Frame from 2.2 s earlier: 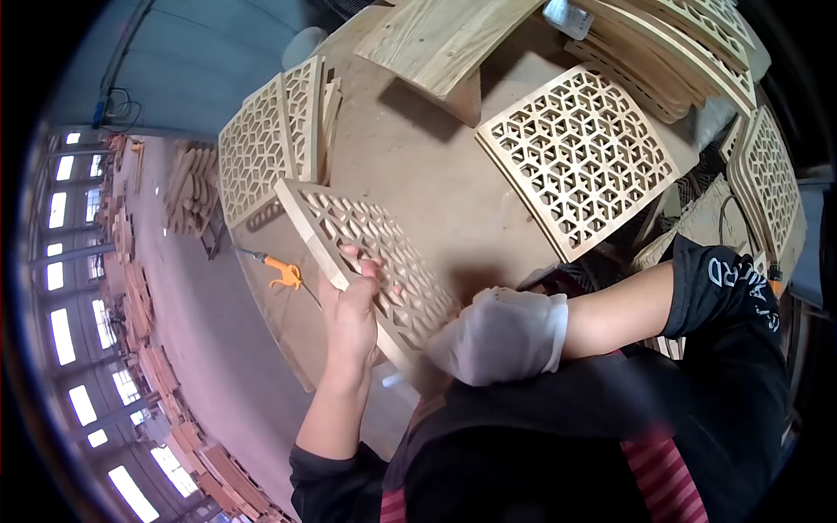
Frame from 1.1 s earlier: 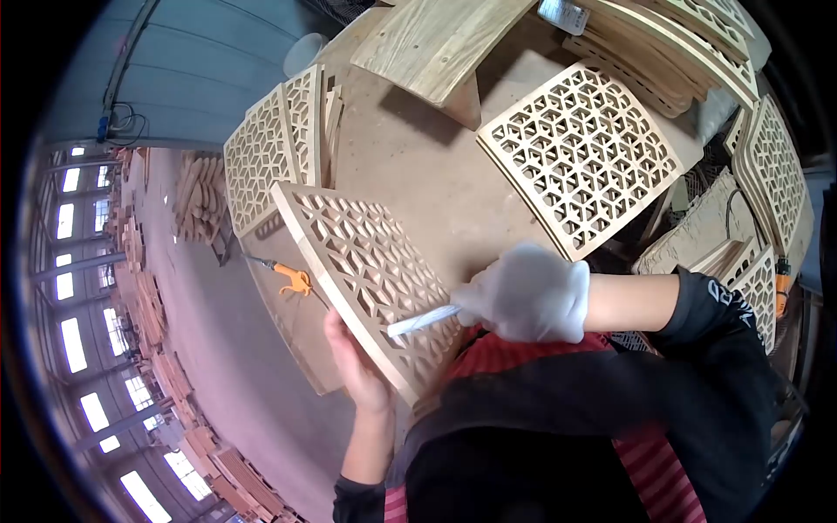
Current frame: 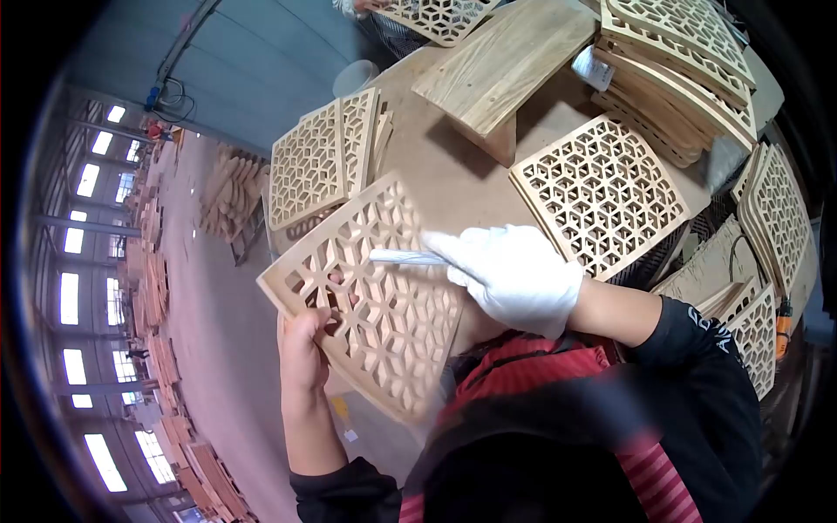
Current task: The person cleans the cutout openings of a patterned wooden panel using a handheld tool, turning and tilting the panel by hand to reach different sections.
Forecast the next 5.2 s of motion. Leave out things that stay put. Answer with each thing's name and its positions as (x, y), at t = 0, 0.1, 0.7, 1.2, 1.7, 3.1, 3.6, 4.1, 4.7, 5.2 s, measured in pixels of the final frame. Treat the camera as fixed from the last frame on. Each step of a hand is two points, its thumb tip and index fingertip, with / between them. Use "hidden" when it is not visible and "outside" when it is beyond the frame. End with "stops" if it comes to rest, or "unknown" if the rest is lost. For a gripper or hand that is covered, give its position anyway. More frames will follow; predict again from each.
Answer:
wooden lattice panel: (379, 301) (380, 289) (385, 289) (369, 305) (397, 297) (398, 305) (401, 309) (412, 309) stops
sandpaper-wrapped file: (413, 259) (415, 248) (382, 236) (380, 229) (419, 231) (426, 233) (425, 234) (444, 238) (440, 242) (443, 235)
left hand: (320, 318)/(317, 270) (326, 302)/(325, 257) (344, 293)/(351, 255) (326, 280)/(345, 253) (381, 254)/(394, 256) (391, 262)/(394, 263) (398, 257)/(394, 264) (408, 259)/(406, 273) stops
right hand: (456, 277)/(434, 237) (458, 267)/(432, 231) (428, 258)/(411, 241) (412, 240)/(415, 223) (449, 255)/(445, 245) (448, 243)/(444, 239) (438, 245)/(443, 244) (472, 256)/(465, 246) (467, 259)/(463, 248) (475, 257)/(465, 240)

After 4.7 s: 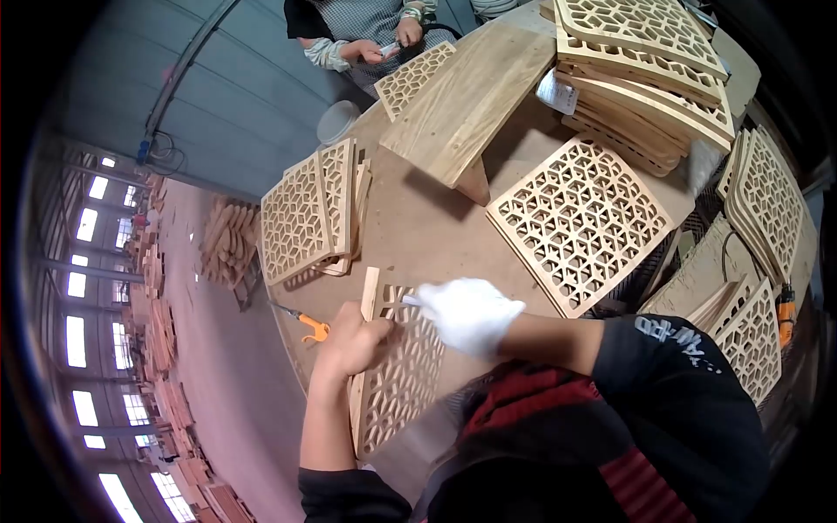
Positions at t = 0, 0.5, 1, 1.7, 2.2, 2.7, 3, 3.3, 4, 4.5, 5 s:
wooden lattice panel: (396, 366) (397, 365) (394, 359) (396, 369) (400, 374) (426, 375) (431, 361) (443, 358) (445, 341) (460, 328) (478, 335)
sandpaper-wrapped file: (413, 301) (416, 293) (426, 307) (394, 296) (352, 282) (359, 287) (349, 273) (370, 265) (418, 255) (445, 241) (405, 242)
left hand: (385, 324)/(392, 329) (384, 324)/(391, 332) (382, 327)/(382, 324) (388, 318)/(392, 329) (386, 313)/(391, 321) (398, 302)/(414, 306) (398, 292)/(413, 289) (417, 293)/(434, 294) (427, 290)/(438, 281) (443, 284)/(447, 267) (459, 284)/(462, 273)
right hand: (439, 315)/(436, 304) (448, 311)/(437, 295) (467, 311)/(471, 308) (419, 311)/(421, 303) (395, 297)/(398, 288) (404, 295)/(410, 285) (406, 287)/(403, 273) (428, 296)/(422, 268) (452, 274)/(451, 260) (479, 254)/(471, 239) (457, 250)/(454, 241)

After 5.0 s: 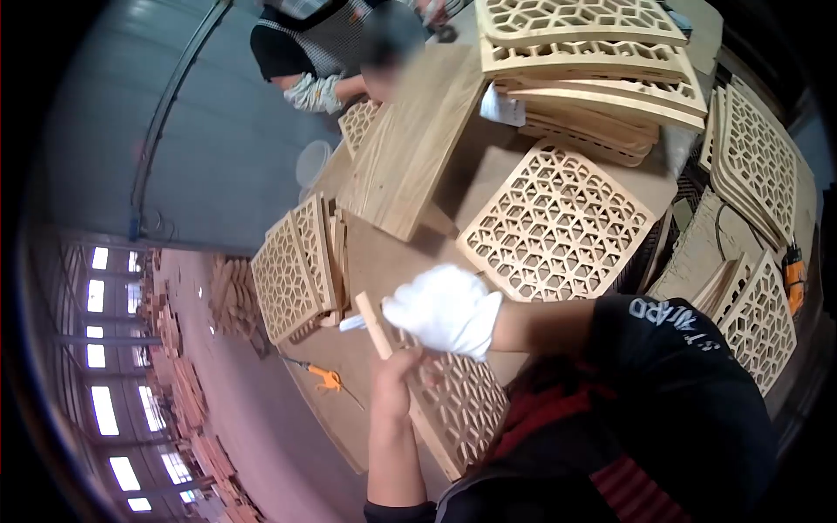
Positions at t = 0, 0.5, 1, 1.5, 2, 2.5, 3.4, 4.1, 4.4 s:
wooden lattice panel: (442, 392) (440, 396) (434, 386) (441, 386) (438, 386) (438, 382) (419, 392) (321, 387) (326, 387)
sandpaper-wrapped file: (357, 322) (387, 320) (400, 310) (353, 317) (392, 310) (401, 302) (430, 303) (420, 343) (426, 350)
left hand: (414, 351)/(420, 334) (410, 363)/(413, 336) (414, 350)/(417, 330) (406, 349)/(413, 327) (407, 347)/(409, 324) (408, 351)/(412, 324) (367, 373)/(379, 344) (281, 421)/(265, 377) (291, 421)/(274, 377)
right hand: (407, 319)/(403, 310) (418, 322)/(412, 313) (432, 318)/(425, 308) (402, 314)/(400, 305) (420, 317)/(418, 310) (436, 302)/(429, 296) (473, 301)/(476, 293) (457, 355)/(453, 343) (460, 362)/(458, 351)

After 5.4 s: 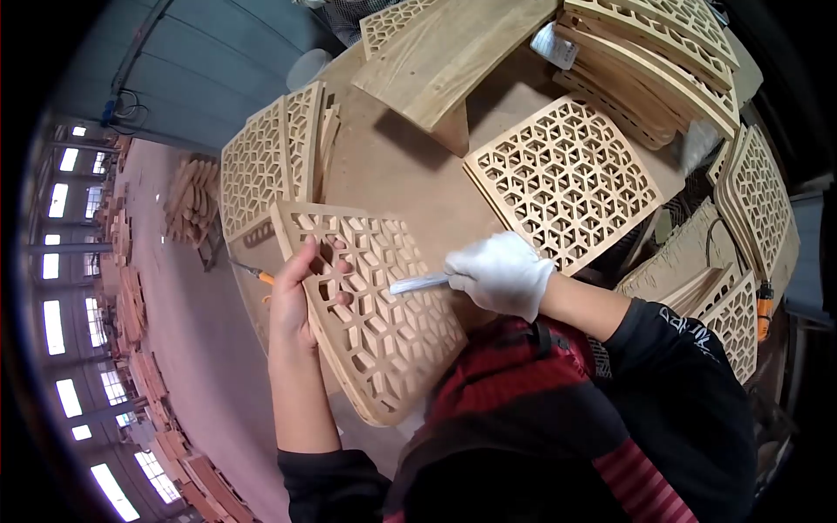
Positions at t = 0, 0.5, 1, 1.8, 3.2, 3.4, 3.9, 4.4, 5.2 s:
wooden lattice panel: (373, 307) (381, 293) (378, 285) (381, 281) (352, 324) (356, 324) (363, 319) (364, 311) (366, 304)
sandpaper-wrapped file: (424, 282) (404, 272) (406, 273) (422, 269) (461, 215) (456, 233) (459, 263) (461, 277) (452, 266)
left hand: (308, 237)/(331, 241) (339, 232)/(355, 233) (342, 236)/(352, 226) (341, 235)/(352, 222) (209, 297)/(243, 276) (214, 290)/(245, 272) (240, 264)/(276, 254) (258, 250)/(286, 236) (261, 328)/(282, 310)
right hand: (456, 279)/(465, 276) (430, 279)/(417, 275) (427, 273)/(412, 275) (453, 271)/(447, 270) (484, 235)/(479, 245) (480, 252)/(478, 262) (474, 277)/(482, 294) (474, 291)/(471, 309) (470, 285)/(471, 305)

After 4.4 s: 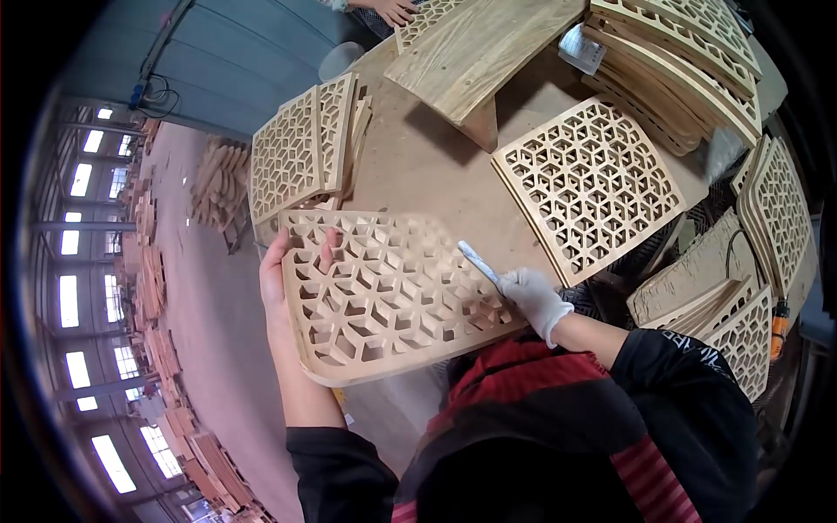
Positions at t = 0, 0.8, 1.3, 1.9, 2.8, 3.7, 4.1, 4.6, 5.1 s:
wooden lattice panel: (386, 294) (389, 287) (362, 253) (363, 235) (375, 250) (385, 254) (387, 253) (401, 253) (391, 267)
sandpaper-wrapped file: (483, 268) (475, 256) (444, 278) (455, 250) (440, 261) (453, 259) (450, 260) (475, 257) (501, 255)
left hand: (287, 229)/(314, 217) (283, 304)/(305, 288) (295, 294)/(282, 268) (293, 274)/(284, 242) (329, 276)/(320, 224) (325, 295)/(319, 231) (328, 289)/(322, 228) (335, 295)/(331, 230) (324, 308)/(317, 249)
right hand: (494, 282)/(491, 300) (491, 277)/(491, 297) (465, 296)/(465, 302) (481, 258)/(490, 256) (472, 259)/(473, 258) (480, 265)/(486, 261) (469, 260)/(470, 262) (473, 270)/(469, 269) (528, 253)/(530, 252)

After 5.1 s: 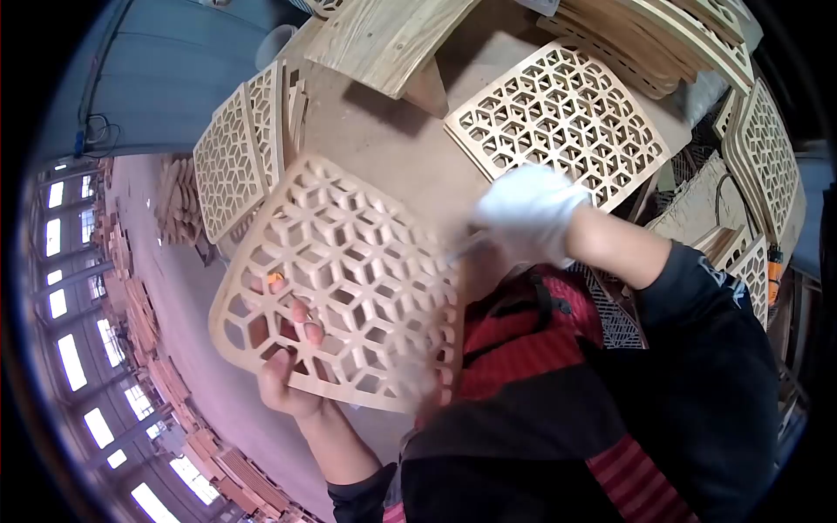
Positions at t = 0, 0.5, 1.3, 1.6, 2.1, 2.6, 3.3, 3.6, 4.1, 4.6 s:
wooden lattice panel: (343, 288) (308, 271) (303, 275) (297, 269) (302, 257) (304, 262) (365, 315) (354, 305) (298, 290) (285, 258)
sandpaper-wrapped file: (468, 245) (451, 223) (421, 238) (421, 244) (424, 251) (423, 259) (418, 179) (283, 226) (203, 186) (340, 243)
left hand: (281, 356)/(260, 285) (258, 355)/(235, 289) (240, 345)/(229, 291) (262, 359)/(231, 272) (267, 359)/(236, 303) (265, 353)/(232, 310) (298, 335)/(312, 314) (310, 332)/(333, 312) (247, 353)/(240, 334) (237, 320)/(236, 314)
right hand: (498, 239)/(502, 235) (482, 220)/(488, 219) (450, 239)/(461, 241) (454, 244)/(460, 244) (459, 254)/(465, 249) (457, 261)/(464, 255) (446, 206)/(444, 199) (337, 256)/(348, 237) (239, 192)/(252, 181) (376, 247)/(381, 238)

